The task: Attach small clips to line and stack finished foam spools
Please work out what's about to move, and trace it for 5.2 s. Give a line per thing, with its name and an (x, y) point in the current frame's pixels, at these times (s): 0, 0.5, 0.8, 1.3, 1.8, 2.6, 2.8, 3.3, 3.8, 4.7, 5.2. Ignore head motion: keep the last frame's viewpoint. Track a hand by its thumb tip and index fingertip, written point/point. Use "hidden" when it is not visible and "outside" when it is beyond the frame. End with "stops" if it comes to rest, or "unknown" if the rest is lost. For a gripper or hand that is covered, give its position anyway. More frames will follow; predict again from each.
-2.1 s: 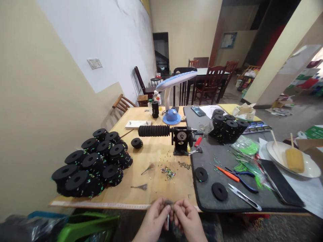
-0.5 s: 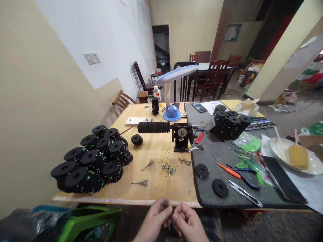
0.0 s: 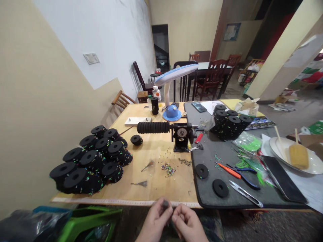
grey wire-loop bundle with white stem: (166, 205) (166, 206) (168, 208) (170, 209) (169, 209) (165, 205) (164, 201) (157, 199) (164, 204) (158, 184) (154, 188)
left hand: (174, 207)/(170, 211) (173, 207)/(172, 212) (174, 209)/(173, 215) (175, 212)/(175, 218) (176, 213)/(173, 218) (175, 209)/(173, 213) (170, 200)/(171, 204) (166, 203)/(164, 201) (178, 202)/(175, 208) (164, 190)/(164, 189) (147, 168)/(152, 164)
right hand: (173, 212)/(175, 220) (175, 209)/(177, 217) (176, 208)/(177, 214) (180, 203)/(180, 211) (178, 205)/(179, 213) (174, 211)/(177, 217) (175, 214)/(178, 219) (184, 207)/(187, 215) (177, 213)/(181, 222) (171, 197)/(177, 201) unknown

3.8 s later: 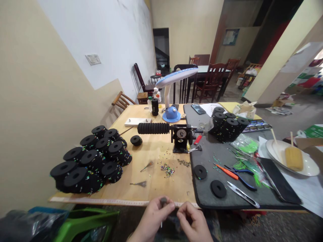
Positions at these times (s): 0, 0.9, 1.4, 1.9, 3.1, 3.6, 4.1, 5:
grey wire-loop bundle with white stem: (163, 203) (158, 184) (154, 187) stops
wire-loop bundle with orange beads: (148, 166) (148, 166) (149, 162) (153, 177) (166, 203) (164, 205) (165, 208) (167, 209)
left hand: (176, 202)/(173, 208) (163, 190)/(163, 189) (147, 168)/(152, 164) (158, 178)/(154, 179) (175, 206)/(171, 203) (174, 206)/(171, 210) (175, 208)/(171, 212) (177, 211)/(175, 213)
right hand: (175, 213)/(179, 221) (170, 197)/(176, 201) unknown

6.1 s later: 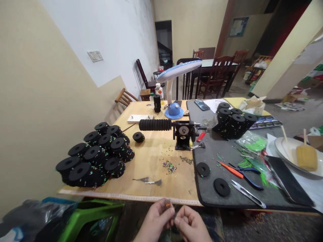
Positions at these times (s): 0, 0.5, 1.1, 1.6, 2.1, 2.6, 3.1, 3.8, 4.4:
wire-loop bundle with orange beads: (168, 205) (169, 207) (171, 210) (171, 212) (172, 214) (170, 213) (165, 206) (152, 200) (158, 200)
left hand: (176, 207)/(173, 211) (176, 209)/(174, 213) (181, 212)/(176, 215) (183, 219)/(176, 216) (186, 229)/(179, 217) (180, 218)/(177, 217) (179, 208)/(176, 209) (165, 198)/(164, 201) (174, 198)/(172, 204)
right hand: (175, 215)/(177, 222) (178, 211)/(179, 218) (182, 204)/(181, 211) (184, 204)/(184, 212) (184, 203)/(184, 211) (184, 204)/(184, 212) (177, 208)/(179, 215) (183, 205)/(186, 215) (181, 208)/(184, 217)

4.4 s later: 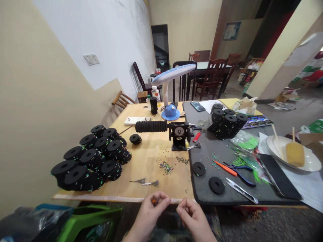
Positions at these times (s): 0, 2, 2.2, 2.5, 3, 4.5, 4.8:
grey wire-loop bundle with white stem: (151, 184) (151, 184) (151, 184) (151, 184) (151, 184) (166, 209) (166, 209)
wire-loop bundle with orange beads: (154, 200) hidden hidden (144, 164) (147, 165) stops
right hand: (177, 206)/(180, 216) (181, 198)/(184, 203) (183, 197)/(185, 202) unknown

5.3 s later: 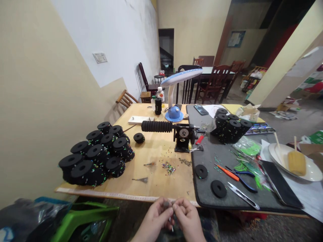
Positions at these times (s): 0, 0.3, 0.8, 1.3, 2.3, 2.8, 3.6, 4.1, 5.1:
grey wire-loop bundle with white stem: (168, 207) (165, 209) (164, 208) (163, 209) (166, 214) (167, 214) (162, 200) (152, 197) (159, 200)
left hand: (175, 207)/(173, 208) (174, 206)/(170, 213) (174, 208)/(169, 214) (174, 210)/(169, 215) (173, 217)/(171, 222) (174, 218)/(173, 224) (167, 198)/(169, 204) (157, 197)/(160, 199) (172, 200)/(167, 207)
right hand: (174, 203)/(174, 209) (175, 206)/(177, 215) (173, 212)/(175, 221) (172, 212)/(174, 221) (176, 205)/(177, 213) (178, 205)/(179, 213) (175, 217)/(179, 221) (177, 209)/(180, 217) (181, 202)/(175, 201)

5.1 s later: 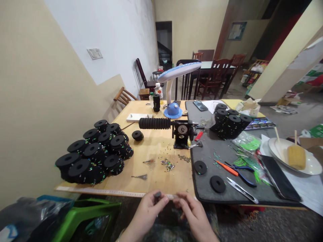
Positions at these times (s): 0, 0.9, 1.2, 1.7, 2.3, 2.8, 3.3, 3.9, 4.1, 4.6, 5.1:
grey wire-loop bundle with white stem: (157, 196) (161, 198) (165, 205) (167, 208) (168, 205) (165, 204) (165, 204) (166, 205) (167, 206) stops
left hand: (171, 197)/(166, 203) (172, 202)/(170, 201) (172, 202)/(167, 204) (175, 206)/(169, 209) (177, 207)/(169, 211) (176, 202)/(171, 207) (175, 204)/(170, 209) (176, 208)/(171, 212) (175, 209)/(171, 215) stops
right hand: (179, 198)/(175, 197) (173, 203)/(175, 209) (175, 201)/(177, 207) (174, 202)/(174, 208) (171, 202)/(173, 208) (175, 204)/(175, 211) (172, 213)/(173, 220) (173, 208)/(176, 215) (174, 207)/(175, 213) (179, 201)/(180, 209) (177, 202)/(179, 209)

